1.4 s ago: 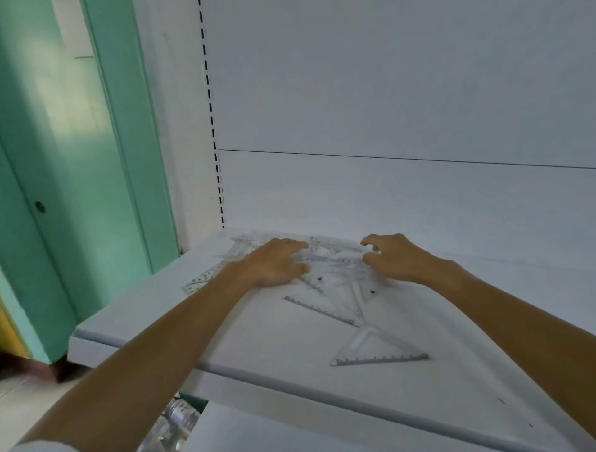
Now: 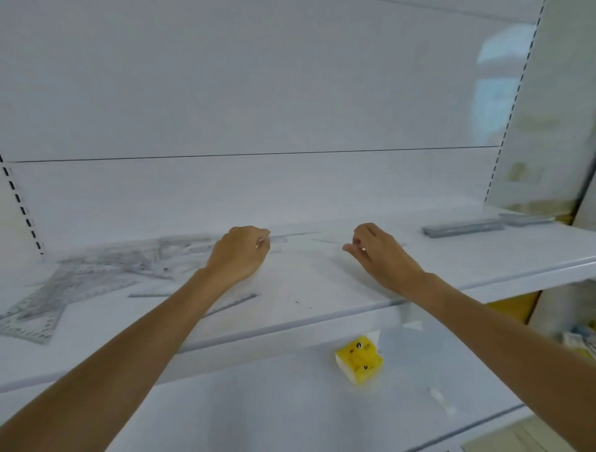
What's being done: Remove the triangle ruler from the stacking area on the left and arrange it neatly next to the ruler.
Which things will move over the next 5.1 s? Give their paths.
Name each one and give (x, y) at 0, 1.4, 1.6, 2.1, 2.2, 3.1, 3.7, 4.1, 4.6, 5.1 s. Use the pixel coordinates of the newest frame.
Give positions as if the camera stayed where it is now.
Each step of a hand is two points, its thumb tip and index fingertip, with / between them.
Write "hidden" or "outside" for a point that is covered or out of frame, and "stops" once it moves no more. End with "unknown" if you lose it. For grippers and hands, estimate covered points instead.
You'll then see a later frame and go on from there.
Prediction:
clear narrow triangle ruler: (282, 237) (333, 225) (341, 229) (431, 198) (466, 191) (537, 208) (530, 216) (524, 218) stops
clear triangle ruler with dark dot: (346, 242) (382, 244) stops
left hand: (263, 236)/(266, 237) (325, 234)/(315, 235) (332, 236)/(324, 237) (426, 208)/(419, 203) (462, 201)/(456, 199) (537, 206)/(520, 193) (525, 216)/(514, 206) (522, 205)/(510, 200) (382, 250)/(371, 254) (232, 317)/(226, 315)
right hand: (346, 244)/(357, 247) (389, 242)/(380, 237) (394, 241)/(383, 231) (475, 233)/(461, 222) (502, 230)/(487, 219) (561, 227)/(545, 227) (559, 227)/(545, 230) (561, 229)/(545, 227) (401, 237)/(383, 225) (291, 255)/(277, 244)

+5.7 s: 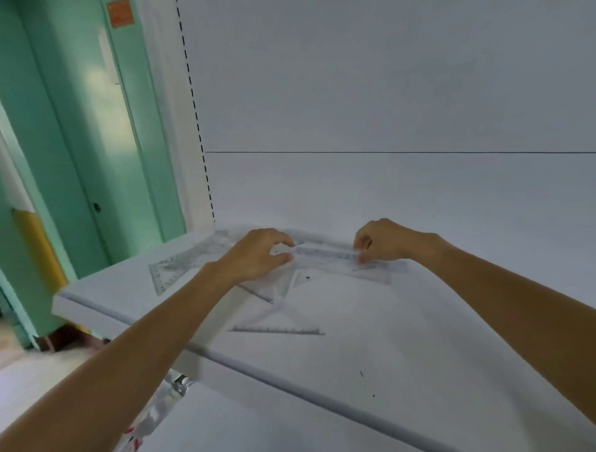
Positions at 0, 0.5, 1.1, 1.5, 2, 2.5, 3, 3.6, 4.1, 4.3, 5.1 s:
clear straight ruler with markings: (328, 253) (315, 233) (292, 227) (495, 342) hidden hidden hidden hidden hidden hidden hidden
clear straight ruler: hidden (327, 261) (290, 264) (398, 326) outside outside outside outside outside outside outside
left hand: (291, 253)/(294, 244) (297, 259)/(292, 253) (268, 267)/(269, 253) (362, 314)/(362, 290) outside outside outside outside outside outside outside
right hand: (355, 260)/(355, 250) (354, 251)/(353, 244) (344, 236)/(353, 221) (514, 314)/(529, 285) outside outside outside outside outside outside outside

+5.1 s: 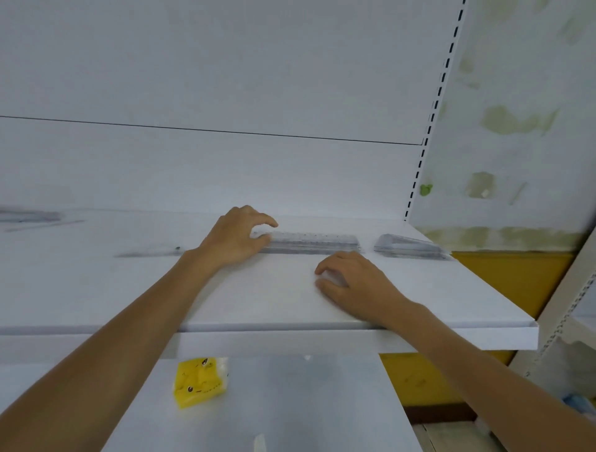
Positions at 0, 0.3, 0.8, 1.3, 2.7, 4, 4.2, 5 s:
clear wide triangle ruler: hidden hidden hidden outside outside (13, 264) (63, 257) (141, 247)
clear wide triangle ruler: hidden hidden hidden hidden outside outside outside (32, 253)
left hand: (269, 233)/(277, 223) (158, 231)/(171, 229) outside outside outside outside outside (62, 265)/(69, 226)
right hand: (316, 277)/(314, 272) (256, 238)/(252, 241) outside outside outside outside/(45, 226) (48, 266)/(103, 222) (137, 252)/(154, 229)

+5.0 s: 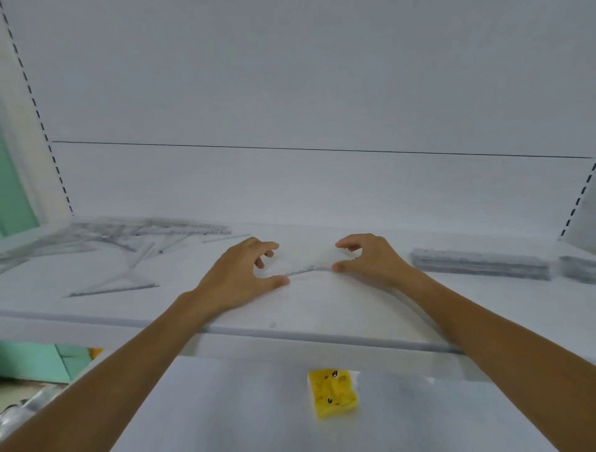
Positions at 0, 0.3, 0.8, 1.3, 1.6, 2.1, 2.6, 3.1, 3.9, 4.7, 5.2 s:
clear wide triangle ruler: (282, 266) (290, 270) (293, 249) (343, 238) (344, 257) (345, 261) (340, 262) stops
short clear straight ruler: hidden hidden hidden hidden hidden hidden hidden (164, 227) (156, 232) (169, 217) (281, 215)
clear narrow triangle ruler: hidden hidden hidden hidden hidden hidden hidden hidden (91, 235) (106, 209) (236, 205)
left hand: (290, 276)/(282, 241) (296, 280)/(289, 244) (301, 261)/(289, 231) (349, 253)/(338, 232) (351, 263)/(338, 244) (348, 264)/(340, 247) (293, 233)/(295, 220) (71, 248)/(77, 241) (88, 239)/(94, 231) (113, 211)/(127, 187) (227, 219)/(246, 188)
right hand: (331, 265)/(335, 244) (331, 269)/(331, 248) (345, 267)/(343, 246) (360, 304)/(342, 292) (359, 304)/(343, 294) (360, 304)/(342, 293) (333, 286)/(340, 286) (186, 232)/(189, 228) (174, 233)/(180, 228) (192, 215)/(183, 206) (293, 232)/(296, 208)

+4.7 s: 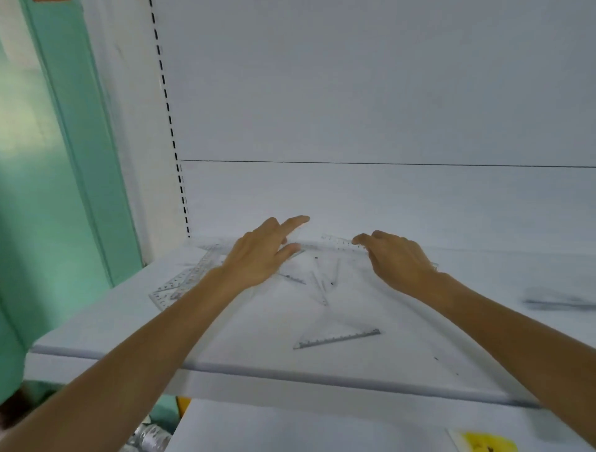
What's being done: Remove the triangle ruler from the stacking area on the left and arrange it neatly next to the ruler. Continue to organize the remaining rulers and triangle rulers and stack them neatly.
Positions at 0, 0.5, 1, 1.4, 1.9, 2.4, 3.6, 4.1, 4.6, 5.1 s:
short clear straight ruler: (349, 245) (546, 251) outside outside outside outside outside outside outside hidden
clear narrow triangle ruler: (291, 238) (462, 236) outside outside outside outside outside outside outside outside
left hand: (303, 241)/(310, 213) (452, 252)/(464, 216) outside outside outside outside outside outside outside outside
right hand: (371, 243)/(352, 232) (536, 269)/(526, 239) outside outside outside outside outside outside outside outside

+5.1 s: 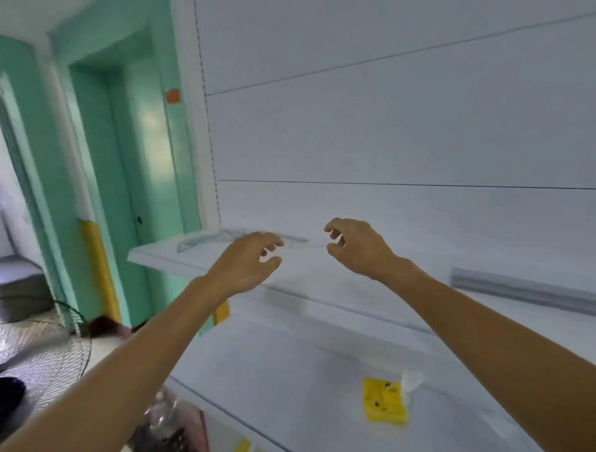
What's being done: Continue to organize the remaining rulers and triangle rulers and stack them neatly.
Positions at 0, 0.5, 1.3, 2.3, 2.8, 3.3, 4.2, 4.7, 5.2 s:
clear ruler with bold numbers: hidden hidden (207, 240) (220, 239) (228, 228) (289, 241) (491, 299) (552, 290) (549, 289)
clear triangle ruler with bold numbers: hidden hidden (231, 231) (239, 226) (256, 230) (317, 242) outside outside outside
left hand: (280, 256)/(284, 243) (191, 266)/(197, 258) (190, 239)/(194, 236) (215, 240)/(218, 239) (227, 231)/(231, 225) (283, 242)/(293, 231) (465, 297)/(478, 284) (532, 293)/(540, 278) (529, 295)/(529, 278)
right hand: (328, 242)/(324, 227) (247, 246)/(246, 236) (232, 232)/(237, 228) (247, 228)/(246, 227) (250, 227)/(267, 230) (308, 245)/(330, 234) outside outside outside

